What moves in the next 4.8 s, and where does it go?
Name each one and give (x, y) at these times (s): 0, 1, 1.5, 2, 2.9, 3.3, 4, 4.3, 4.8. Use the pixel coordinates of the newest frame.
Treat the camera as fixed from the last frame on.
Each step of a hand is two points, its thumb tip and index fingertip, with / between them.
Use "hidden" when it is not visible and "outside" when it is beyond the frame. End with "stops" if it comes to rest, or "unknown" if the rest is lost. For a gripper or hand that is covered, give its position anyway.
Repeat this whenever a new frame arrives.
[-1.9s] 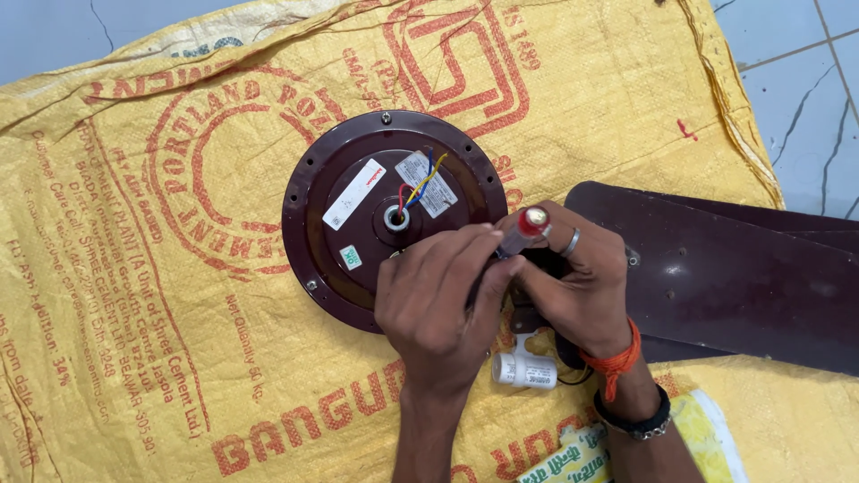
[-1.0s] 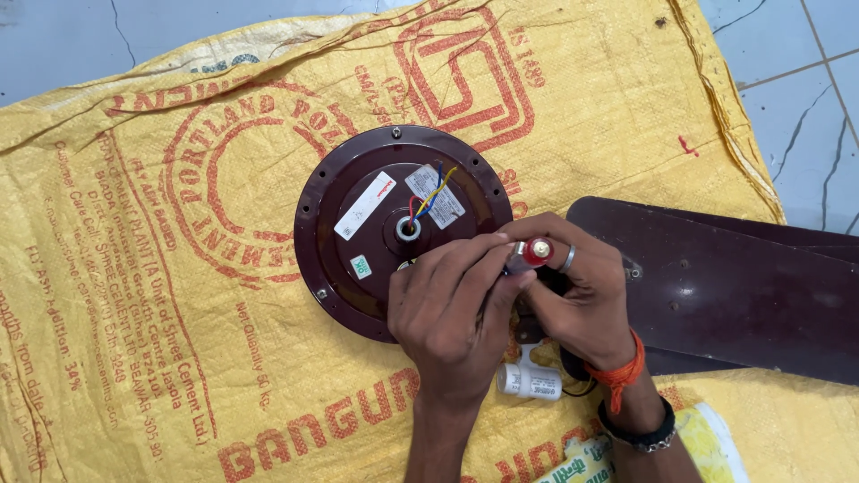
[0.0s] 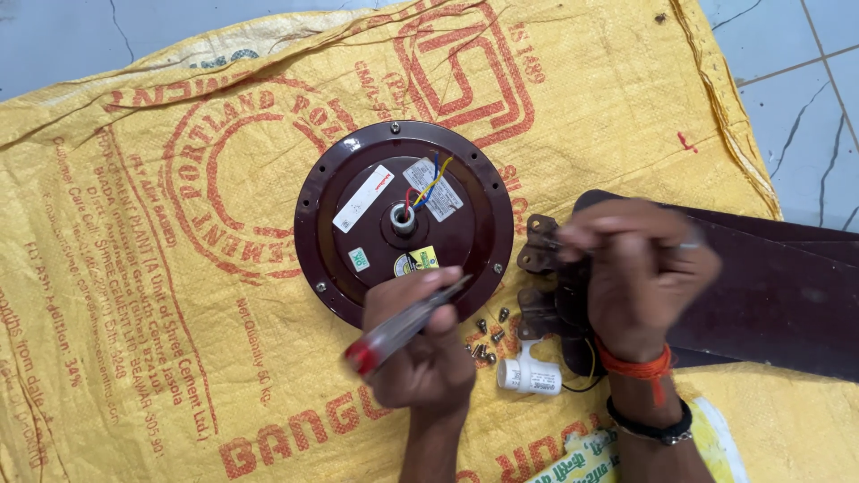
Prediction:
clear tester screwdriver with red cap: (403, 326) (269, 299) (298, 282) (302, 279) (314, 320) (546, 308) (640, 200) (543, 215) (548, 223)
left hand: (441, 306)/(435, 282) (278, 292)/(311, 268) (300, 282)/(306, 248) (306, 275)/(295, 233) (339, 309)/(324, 272) (534, 286)/(518, 266) (451, 275)/(456, 256) (466, 256)/(470, 234) (488, 244)/(492, 218)
right hand: (627, 228)/(608, 219) (517, 251)/(504, 241) (506, 239)/(506, 203) (509, 241)/(499, 197) (518, 232)/(511, 214) (509, 266)/(504, 235) (551, 233)/(567, 202) (513, 251)/(528, 236) (518, 251)/(522, 231)

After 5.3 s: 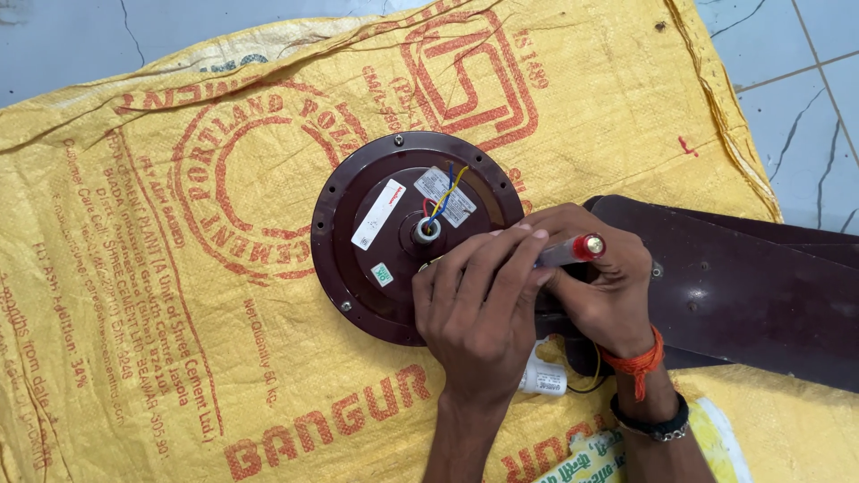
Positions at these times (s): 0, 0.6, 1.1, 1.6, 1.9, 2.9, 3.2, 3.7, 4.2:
clear tester screwdriver with red cap: (557, 252) (548, 250) (549, 259) (542, 259) (556, 254) (542, 243) (540, 254) (543, 245) (544, 252)

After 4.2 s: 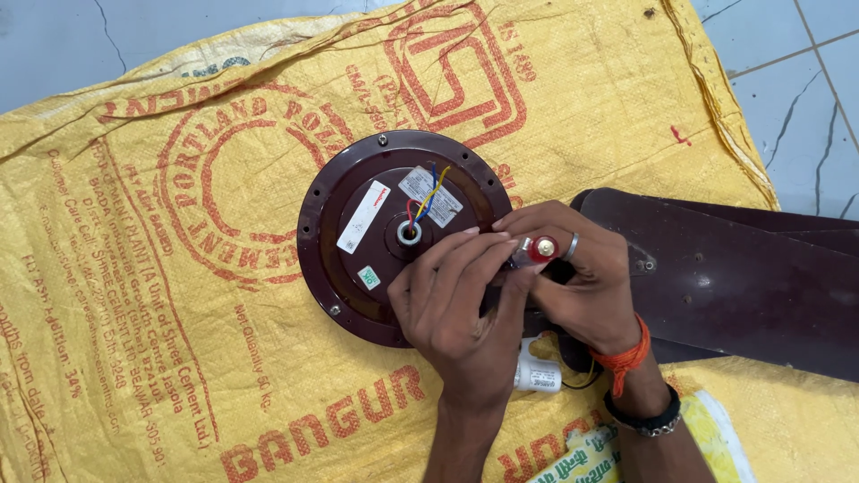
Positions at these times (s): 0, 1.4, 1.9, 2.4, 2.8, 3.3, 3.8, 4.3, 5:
clear tester screwdriver with red cap: (529, 254) (530, 254) (519, 280) (527, 253) (528, 261) (533, 248) (538, 263) (529, 261) (530, 255)
right hand: (511, 260)/(510, 240) (523, 264)/(513, 246) (513, 270)/(510, 256) (521, 260)/(512, 242) (520, 263)/(512, 247) (517, 259)/(512, 245) (529, 266)/(516, 252) (524, 260)/(515, 244) (518, 258)/(513, 246)

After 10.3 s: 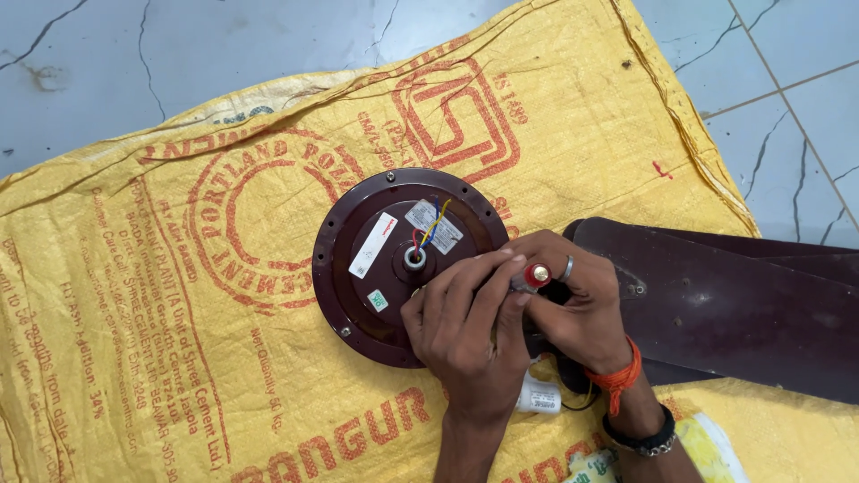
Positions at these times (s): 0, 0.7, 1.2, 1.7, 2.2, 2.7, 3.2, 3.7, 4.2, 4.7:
clear tester screwdriver with red cap: (525, 278) (529, 283) (528, 277) (522, 277) (522, 269) (524, 274) (525, 274) (526, 274) (523, 262) (530, 258)

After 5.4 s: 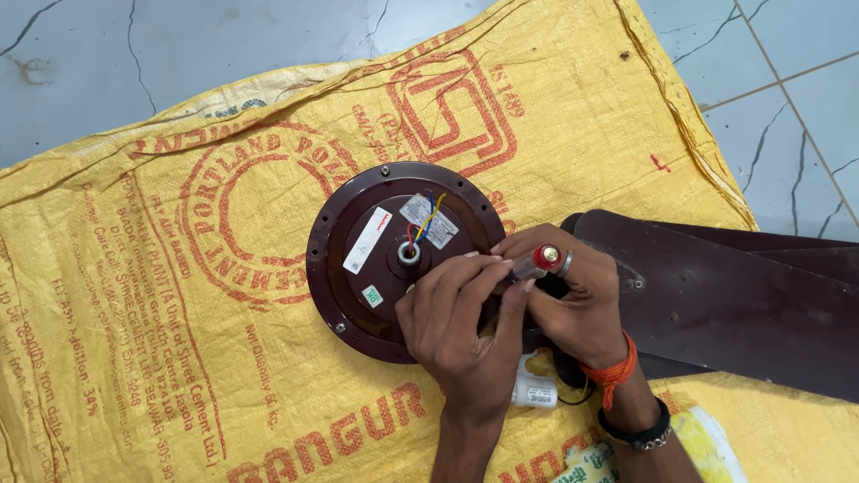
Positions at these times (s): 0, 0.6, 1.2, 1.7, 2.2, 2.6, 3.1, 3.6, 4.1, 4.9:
clear tester screwdriver with red cap: (528, 267) (520, 280) (524, 271) (536, 285) (525, 277) (523, 276) (577, 278) (562, 283) (571, 274) (545, 270)
left hand: (523, 281)/(505, 268) (528, 279)/(509, 262) (527, 274)/(508, 259) (527, 281)/(517, 252) (531, 278)/(511, 262) (525, 277)/(505, 262) (440, 264)/(416, 258) (436, 258)/(411, 244) (425, 260)/(413, 237) (422, 254)/(408, 224)
right hand: (514, 276)/(511, 263) (517, 277)/(507, 266) (521, 275)/(514, 262) (529, 286)/(512, 265) (533, 281)/(510, 265) (526, 279)/(515, 264) (533, 268)/(530, 249) (515, 279)/(512, 248) (532, 259)/(533, 243) (518, 267)/(527, 238)

